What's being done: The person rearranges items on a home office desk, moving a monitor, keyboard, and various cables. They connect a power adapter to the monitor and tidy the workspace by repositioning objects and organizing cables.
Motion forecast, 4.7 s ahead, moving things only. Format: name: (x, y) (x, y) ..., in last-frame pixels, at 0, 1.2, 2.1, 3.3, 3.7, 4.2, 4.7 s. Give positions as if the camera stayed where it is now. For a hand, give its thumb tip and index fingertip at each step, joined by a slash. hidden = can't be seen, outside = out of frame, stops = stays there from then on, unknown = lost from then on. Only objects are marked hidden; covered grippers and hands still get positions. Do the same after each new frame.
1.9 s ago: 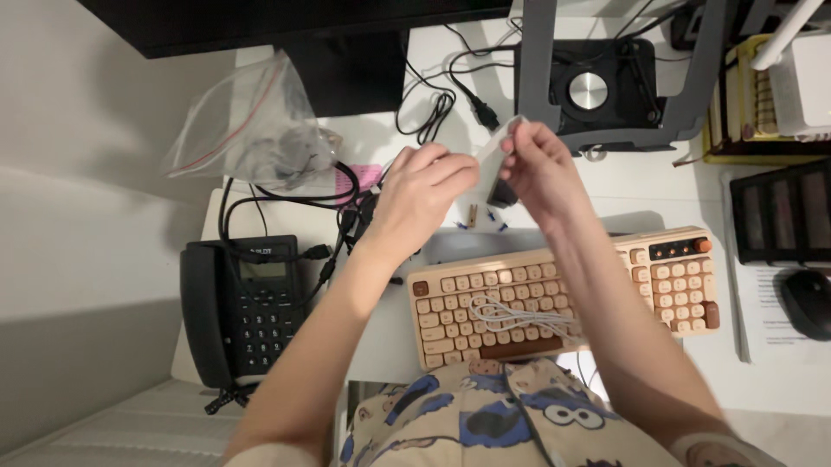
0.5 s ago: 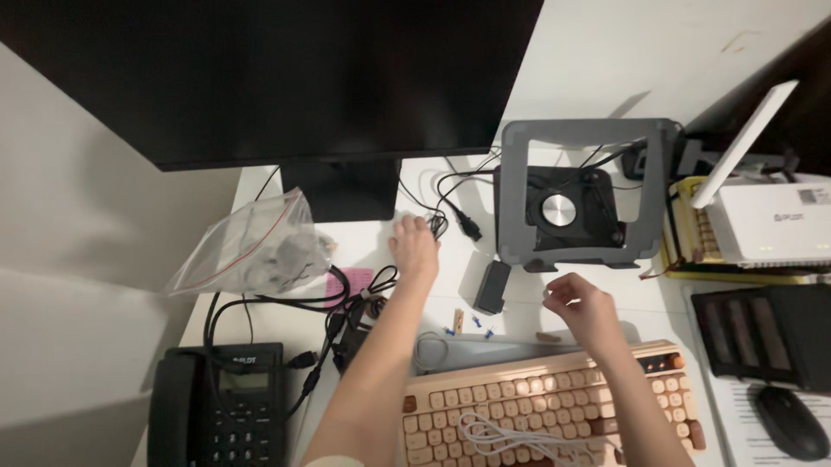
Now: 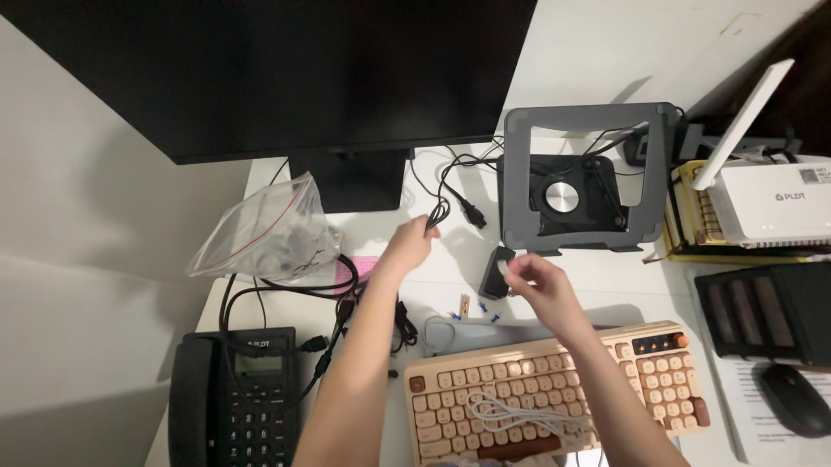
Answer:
small white tie strip: (504, 269) (432, 227) (433, 230) (434, 229) (436, 222) (439, 225) (441, 232)
thin black bundled cable: (438, 214) (438, 233) (433, 233) (436, 231) (442, 224) (437, 237) (435, 247)
left hand: (434, 231)/(430, 231) (431, 228)/(437, 228) (430, 227)/(431, 239) (428, 223)/(425, 222) (431, 228)/(429, 218) (430, 238)/(432, 235) (437, 248)/(432, 239)
right hand: (507, 276)/(508, 273) (441, 231)/(441, 224) (437, 236)/(450, 208) (437, 232)/(431, 219) (438, 230)/(436, 221) (444, 232)/(440, 205) (445, 241)/(448, 232)

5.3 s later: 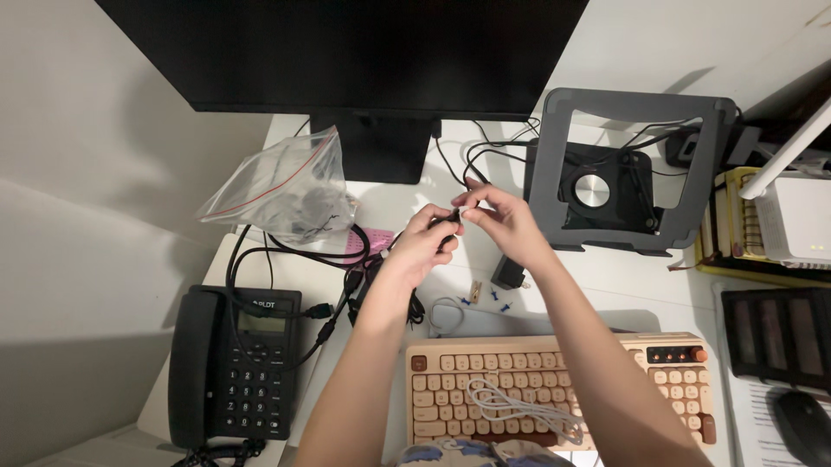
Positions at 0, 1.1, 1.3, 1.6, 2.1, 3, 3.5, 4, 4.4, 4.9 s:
left hand: (455, 224)/(451, 217) (444, 196)/(459, 215) (448, 204)/(457, 213) (455, 208)/(458, 217) (456, 209)/(463, 214) (456, 190)/(455, 200) (453, 194)/(456, 206) (448, 189)/(452, 202) (452, 196)/(449, 207) (447, 198)/(449, 208)

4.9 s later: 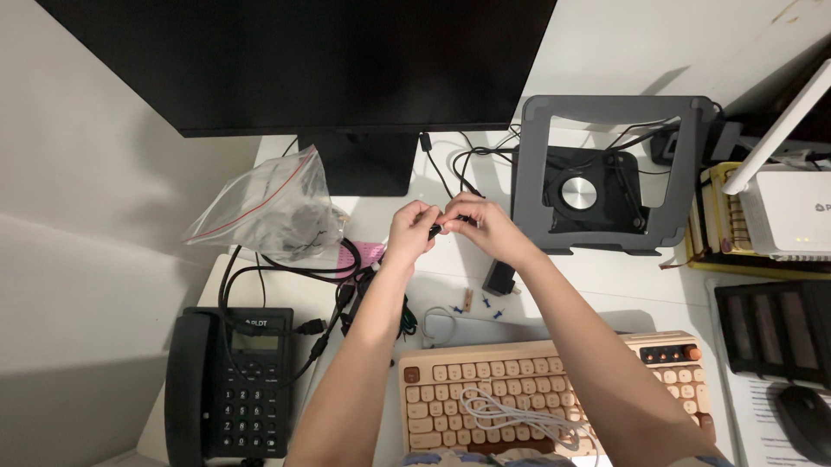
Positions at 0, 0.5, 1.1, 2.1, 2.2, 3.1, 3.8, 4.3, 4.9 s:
thin black bundled cable: (438, 228) (438, 229) (438, 222) (438, 220) (451, 212) (427, 158) hidden hidden (464, 147)
left hand: (436, 208)/(438, 218) (438, 210)/(444, 221) (426, 195)/(441, 219) (446, 228)/(433, 220) (446, 220)/(433, 217) (429, 165)/(422, 169) (441, 139)/(440, 116) (481, 152)/(481, 143) (453, 144)/(446, 141)
right hand: (443, 230)/(440, 225) (444, 225)/(442, 221) (445, 219)/(446, 217) (442, 215)/(444, 210) (441, 211)/(444, 206) (471, 220)/(471, 203) (479, 216)/(474, 202) (476, 212)/(472, 197) (555, 189)/(546, 190)

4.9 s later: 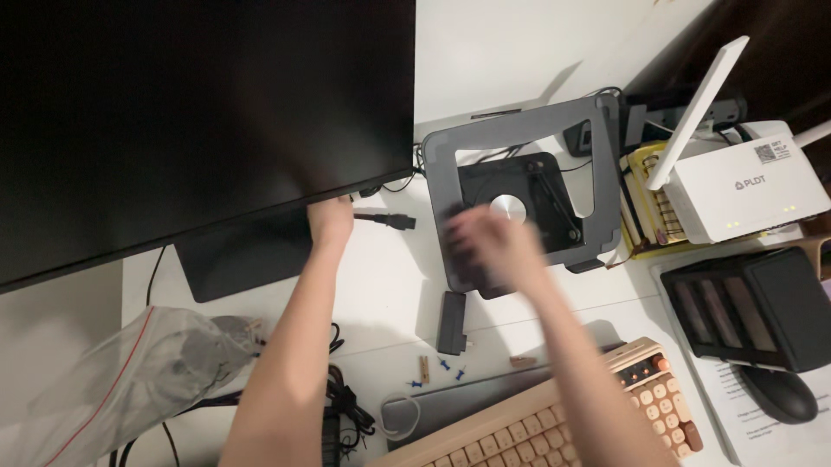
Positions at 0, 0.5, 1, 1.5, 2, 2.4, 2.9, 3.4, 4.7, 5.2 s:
thick black power cord: (397, 222) (384, 244) stops
black power adapter with cord: (452, 323) (452, 323) (441, 304) (353, 211) (364, 229) (392, 224) (472, 126) (652, 60) outside (814, 72)
left hand: (345, 184)/(338, 181) (358, 210)/(346, 191) (454, 325)/(431, 276) (356, 228)/(345, 189) (361, 226)/(362, 205) (387, 216)/(394, 206) (479, 134)/(453, 97) (625, 55)/(575, 38) outside (775, 129)/(756, 108)
right hand: (468, 224)/(458, 225) (469, 183)/(468, 193) (462, 186)/(463, 194) (469, 178)/(464, 177) (496, 187)/(491, 178) (476, 198)/(471, 184) (498, 141)/(510, 88) (694, 90)/(691, 24) outside (807, 68)/(791, 56)

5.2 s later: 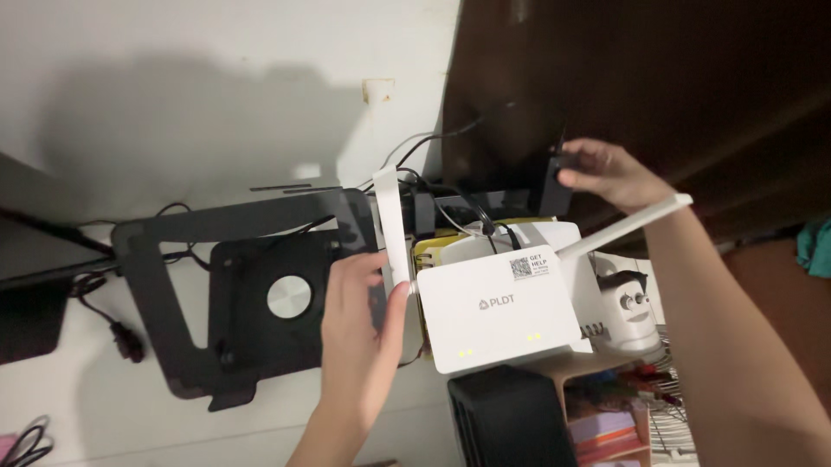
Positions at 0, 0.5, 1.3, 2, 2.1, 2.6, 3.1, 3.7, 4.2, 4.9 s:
black power adapter with cord: (558, 185) (556, 192) (544, 186) stops
left hand: (403, 288)/(385, 262) (393, 289)/(375, 265) (386, 297)/(366, 274) (366, 312)/(344, 286) (347, 319)/(324, 293) (255, 365)/(225, 340) (218, 384)/(183, 359) (208, 360)/(187, 331) (370, 198)/(383, 181) (407, 180)/(411, 183)
right hand: (559, 178)/(553, 161) (555, 188)/(544, 171) (542, 205)/(554, 159) (537, 206)/(548, 163) (551, 195)/(561, 158) (452, 150)/(433, 149) (494, 185)/(483, 173) (428, 185)/(409, 168) (427, 180)/(413, 173) (450, 187)/(443, 176)

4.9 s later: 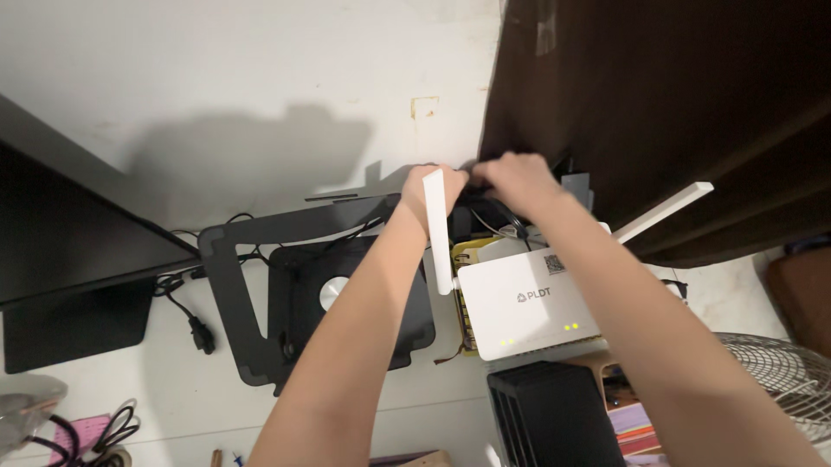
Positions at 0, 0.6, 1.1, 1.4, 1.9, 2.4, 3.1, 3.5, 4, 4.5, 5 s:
white PLDT router with antennas: (534, 300) (534, 300) (534, 300) (534, 300) (532, 284) (532, 282) (540, 281) (541, 268) (531, 269) (522, 270) (529, 276)
left hand: (448, 186)/(451, 189) (448, 184)/(455, 187) (478, 186)/(489, 176) (453, 151)/(464, 149) (455, 220)/(456, 195) (454, 221)/(455, 197) (526, 352)/(477, 267) (545, 358)/(480, 265) (523, 346)/(469, 264) (477, 363)/(439, 291) (327, 390)/(249, 339)
right hand: (489, 192)/(483, 182) (526, 191)/(522, 196) (506, 188)/(504, 175) (552, 175)/(549, 167) (538, 164)/(532, 159) (535, 198)/(536, 152) (588, 273)/(603, 259) (586, 289)/(610, 268) (580, 303)/(603, 277) (539, 281)/(555, 248) (423, 336)/(411, 298)

